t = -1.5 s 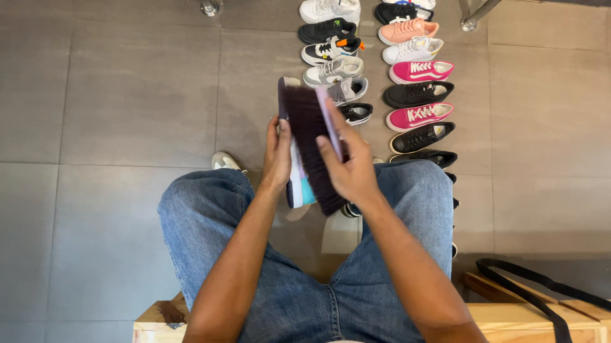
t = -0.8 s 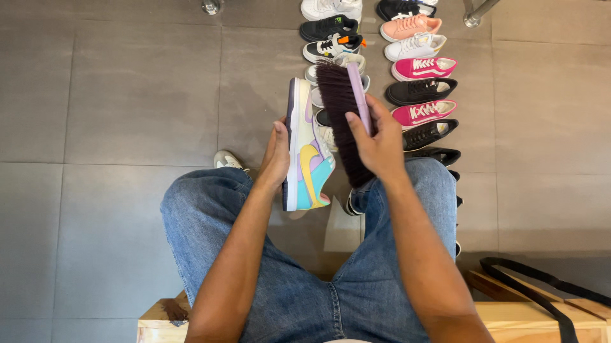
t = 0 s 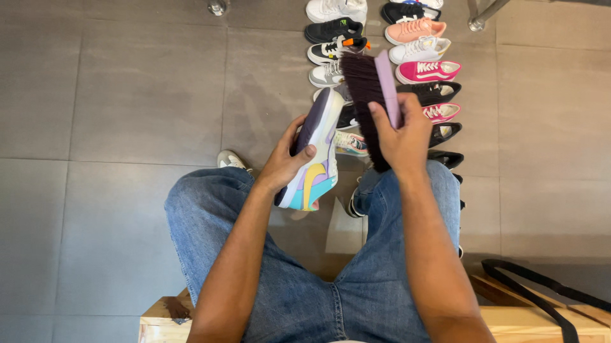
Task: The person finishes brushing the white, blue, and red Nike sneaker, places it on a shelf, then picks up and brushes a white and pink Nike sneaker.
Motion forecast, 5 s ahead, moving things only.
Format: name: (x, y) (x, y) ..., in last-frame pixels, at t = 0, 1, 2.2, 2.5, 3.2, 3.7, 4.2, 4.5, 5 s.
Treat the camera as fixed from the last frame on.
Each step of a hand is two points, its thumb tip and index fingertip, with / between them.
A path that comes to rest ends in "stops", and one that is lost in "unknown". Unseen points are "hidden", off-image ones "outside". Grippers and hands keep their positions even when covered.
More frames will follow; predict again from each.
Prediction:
purple brush with dark bristles: (372, 105) (370, 114) (364, 118) (382, 116) (364, 124) (364, 124) (372, 129) (354, 133) (377, 118)
pastel multicolor Nike sneaker: (313, 151) (316, 148) (321, 163) (323, 166) (320, 164) (323, 174) (326, 180) (319, 190) (310, 176)
left hand: (315, 151)/(307, 121) (327, 159)/(309, 122) (335, 179)/(323, 134) (334, 183)/(329, 136) (339, 180)/(327, 133) (329, 193)/(327, 145) (324, 197)/(337, 151) (321, 193)/(336, 163) (304, 149)/(323, 156)
right hand: (372, 114)/(383, 111) (363, 118)/(371, 120) (354, 109)/(360, 122) (373, 119)/(377, 125) (365, 137)/(376, 141) (366, 116)/(369, 131) (378, 127)/(379, 139) (362, 134)/(367, 147) (371, 128)/(373, 132)

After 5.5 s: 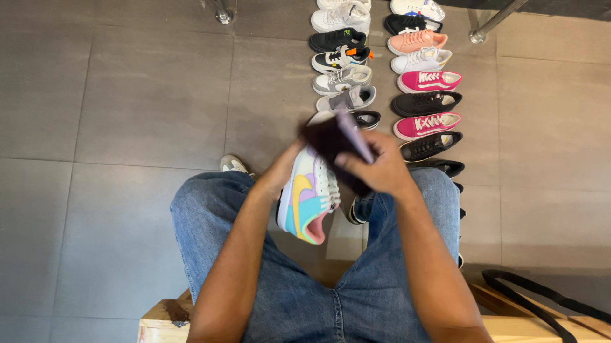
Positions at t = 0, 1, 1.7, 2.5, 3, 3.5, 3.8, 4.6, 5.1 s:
purple brush with dark bristles: (340, 151) (319, 136) (350, 130) (324, 134) (347, 127) (356, 123) (341, 130) (339, 141) (361, 131)
pastel multicolor Nike sneaker: (307, 189) (275, 123) (274, 127) (271, 129) (280, 131) (280, 132) (272, 129) (275, 134) (291, 137)
left hand: (312, 138)/(325, 153) (299, 133)/(268, 123) (275, 131)/(224, 123) (292, 142)/(224, 131) (310, 150)/(243, 129) (307, 154)/(247, 134) (282, 147)/(234, 135) (303, 161)/(251, 123) (311, 166)/(271, 130)
right hand: (339, 162)/(351, 153) (329, 144)/(336, 119) (356, 149)/(361, 126) (332, 152)/(338, 133) (346, 129)/(356, 117) (359, 124)/(374, 101) (344, 137)/(353, 107) (340, 148)/(343, 118) (364, 139)/(365, 104)

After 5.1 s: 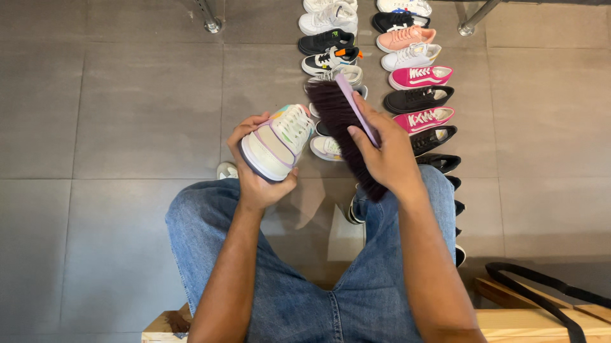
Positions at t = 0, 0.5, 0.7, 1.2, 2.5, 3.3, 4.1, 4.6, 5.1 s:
purple brush with dark bristles: (347, 131) (327, 158) (347, 134) (337, 132) (334, 155) (336, 128) (291, 141) (298, 132) (319, 133)
pastel multicolor Nike sneaker: (278, 142) (273, 148) (281, 143) (274, 137) (247, 141) (262, 136) (235, 141) (232, 140) (244, 137)
left hand: (300, 170)/(257, 136) (304, 170)/(262, 136) (304, 171)/(261, 138) (297, 162)/(257, 129) (236, 156)/(218, 120) (227, 138)/(261, 126) (232, 137)/(256, 123) (222, 140)/(247, 128) (209, 139)/(237, 126)
right hand: (351, 139)/(350, 104) (333, 158)/(327, 123) (344, 143)/(346, 116) (341, 145)/(346, 106) (338, 148)/(337, 122) (335, 135)/(336, 124) (307, 162)/(309, 127) (313, 153)/(312, 124) (330, 146)/(336, 114)

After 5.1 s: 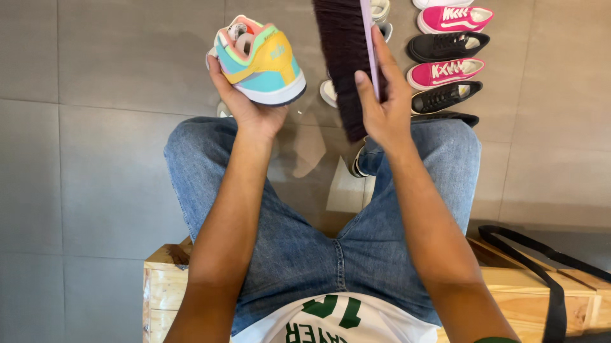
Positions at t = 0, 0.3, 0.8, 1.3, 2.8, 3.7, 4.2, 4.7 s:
purple brush with dark bristles: (347, 62) (327, 66) (314, 91) (305, 98) (435, 47) (365, 71) (412, 60) (422, 71)
pastel multicolor Nike sneaker: (256, 61) (262, 63) (258, 72) (275, 81) (297, 86) (313, 65) (300, 37) (316, 43)
left hand: (214, 58)/(248, 45) (223, 59)/(265, 48) (229, 50)/(271, 27) (245, 73)/(282, 58) (273, 74)/(271, 84) (302, 73)/(285, 34) (297, 69)/(265, 43) (290, 62)/(257, 33)
right hand: (359, 79)/(373, 37) (341, 81)/(351, 43) (338, 107)/(336, 64) (333, 120)/(335, 91) (415, 70)/(464, 27) (378, 100)/(386, 59) (425, 75)/(394, 62) (430, 79)/(410, 80)

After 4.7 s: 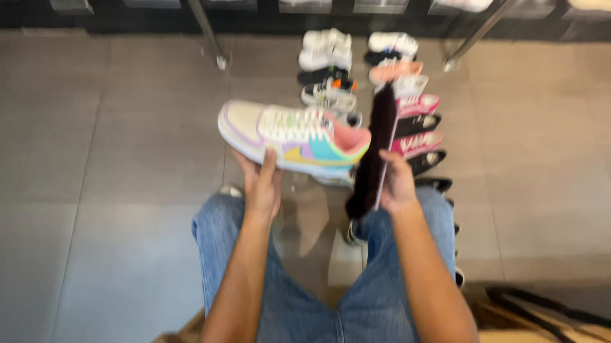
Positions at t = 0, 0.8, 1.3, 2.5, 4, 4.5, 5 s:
purple brush with dark bristles: (375, 151) (418, 147) (411, 121) outside hidden hidden (371, 156)
pastel multicolor Nike sneaker: (292, 138) (321, 135) (331, 107) outside outside stops
left hand: (273, 153)/(248, 135) (268, 169)/(231, 129) (294, 149)/(255, 106) outside unknown
right hand: (382, 156)/(368, 158) (402, 156)/(402, 142) (400, 124)/(397, 111) outside unknown

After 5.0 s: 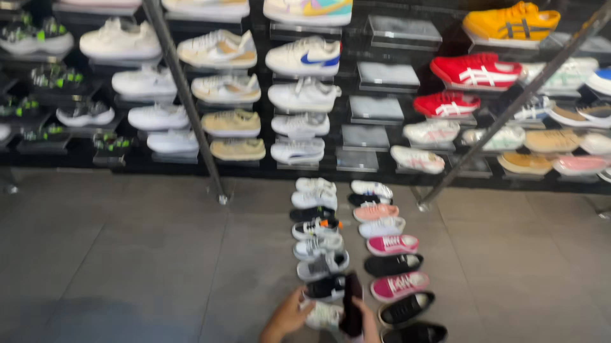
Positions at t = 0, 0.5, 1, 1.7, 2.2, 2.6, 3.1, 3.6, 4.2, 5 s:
purple brush with dark bristles: (351, 305) (383, 312) (401, 270) (393, 281) (364, 273) (341, 285) (327, 287) (284, 323) (313, 279) (305, 292)
pastel multicolor Nike sneaker: (325, 315) (325, 315) (325, 315) (310, 319) (293, 294) (311, 285) (293, 289) (277, 273) (281, 295) (276, 306)
left hand: (315, 311)/(310, 297) (291, 338)/(282, 325) (327, 331)/(325, 324) outside (293, 326)/(292, 324) outside (274, 299)/(282, 273) (262, 283)/(274, 278) (265, 291)/(273, 273) (260, 298)/(271, 280)
right hand: (355, 305)/(351, 314) (383, 310)/(380, 318) (401, 268)/(397, 271) (395, 273)/(391, 271) (366, 272)/(359, 273) (350, 291)/(339, 294) (327, 301)/(320, 297) (301, 332)/(304, 289) (316, 290)/(330, 259) (311, 306)/(322, 268)

